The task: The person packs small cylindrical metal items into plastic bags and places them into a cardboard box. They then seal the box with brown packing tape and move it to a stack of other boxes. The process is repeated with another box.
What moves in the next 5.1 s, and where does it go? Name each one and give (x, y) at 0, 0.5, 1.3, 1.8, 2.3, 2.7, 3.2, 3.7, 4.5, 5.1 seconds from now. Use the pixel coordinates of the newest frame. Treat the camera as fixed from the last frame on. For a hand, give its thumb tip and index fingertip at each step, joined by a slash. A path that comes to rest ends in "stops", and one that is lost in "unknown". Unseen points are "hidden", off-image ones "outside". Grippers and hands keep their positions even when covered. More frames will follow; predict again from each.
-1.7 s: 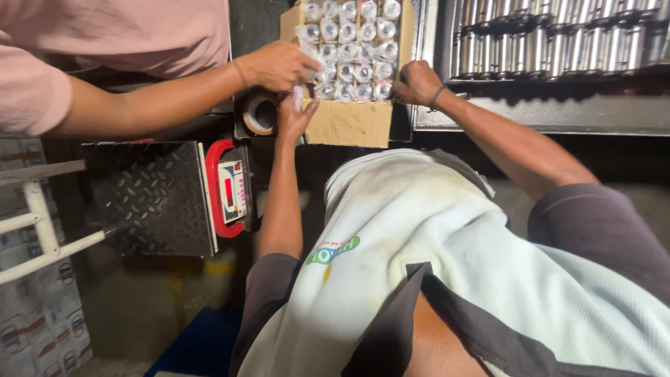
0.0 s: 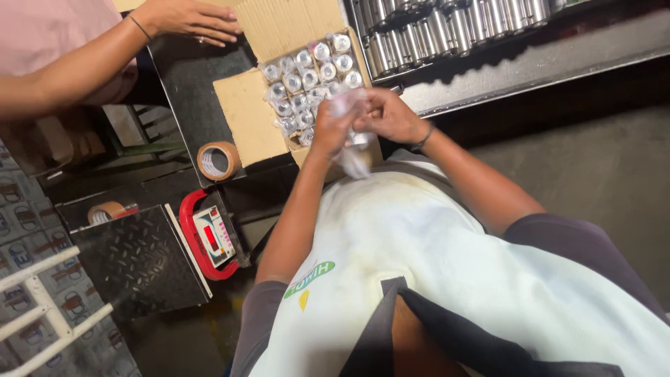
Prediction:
white cardboard box of metal parts: (312, 89) (312, 89) (312, 89) (312, 89) (317, 128) (309, 144) (314, 142) (318, 126) (317, 139) (317, 139)
roll of brown packing tape: (218, 161) (218, 161) (218, 161) (218, 161) (218, 161) (218, 161) (218, 161) (220, 161) (312, 134) (323, 150)
bunch of small plastic bags: (351, 131) (314, 98) (294, 197) (301, 175) (268, 142) (229, 134) (288, 163) (289, 167) (291, 173) (304, 176)
shiny metal cylinder: (356, 110) (381, 29) hidden hidden hidden hidden hidden hidden hidden hidden
left hand: (356, 101)/(355, 104) (317, 104)/(311, 103) (283, 165)/(291, 171) (315, 166)/(304, 158) (289, 143)/(260, 129) (265, 147)/(243, 135) (298, 135)/(287, 117) (345, 149)/(327, 118) (342, 158)/(325, 134) (344, 171)/(320, 165)
right hand: (364, 114)/(360, 87) (400, 17)/(391, 40) (312, 145)/(309, 133) (330, 114)/(349, 105) (357, 134)/(376, 120) (313, 171)/(323, 135) (342, 176)/(343, 121) (247, 179)/(237, 176) (319, 120)/(312, 114) (290, 115)/(307, 110)

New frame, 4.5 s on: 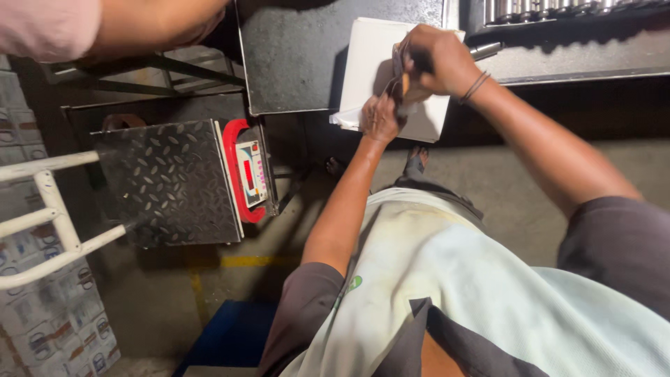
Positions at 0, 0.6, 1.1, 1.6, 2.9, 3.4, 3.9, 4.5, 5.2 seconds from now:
white cardboard box of metal parts: (393, 79) (393, 79) (393, 79) (393, 79) (215, 178) (195, 192) stops
roll of brown packing tape: (401, 71) (396, 97) (374, 85) (381, 151) (260, 91) stops
bunch of small plastic bags: (349, 118) (364, 124) (343, 152) (325, 176) hidden hidden (190, 264) (308, 270) hidden
left hand: (408, 113)/(401, 81) (412, 125)/(382, 116) (394, 137)/(380, 138) (354, 161)/(350, 157) (255, 219)/(251, 217) (279, 276)/(282, 273) (190, 249)/(187, 244) (300, 274)/(295, 269) (434, 299)/(436, 291)
right hand: (418, 54)/(413, 44) (366, 50)/(382, 51) (365, 85)/(369, 76) (375, 123)/(369, 128) (188, 103)/(195, 114) outside (150, 53)/(152, 69) (255, 145)/(254, 143) (348, 167)/(344, 159)

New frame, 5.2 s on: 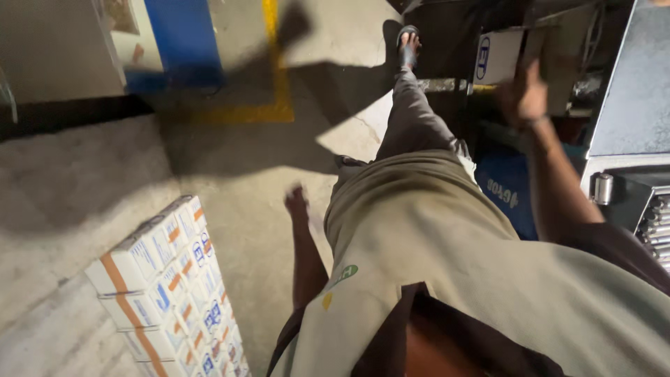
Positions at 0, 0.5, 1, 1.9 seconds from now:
left hand: (296, 177)/(303, 178) outside outside outside
right hand: (503, 71)/(509, 66) outside outside outside

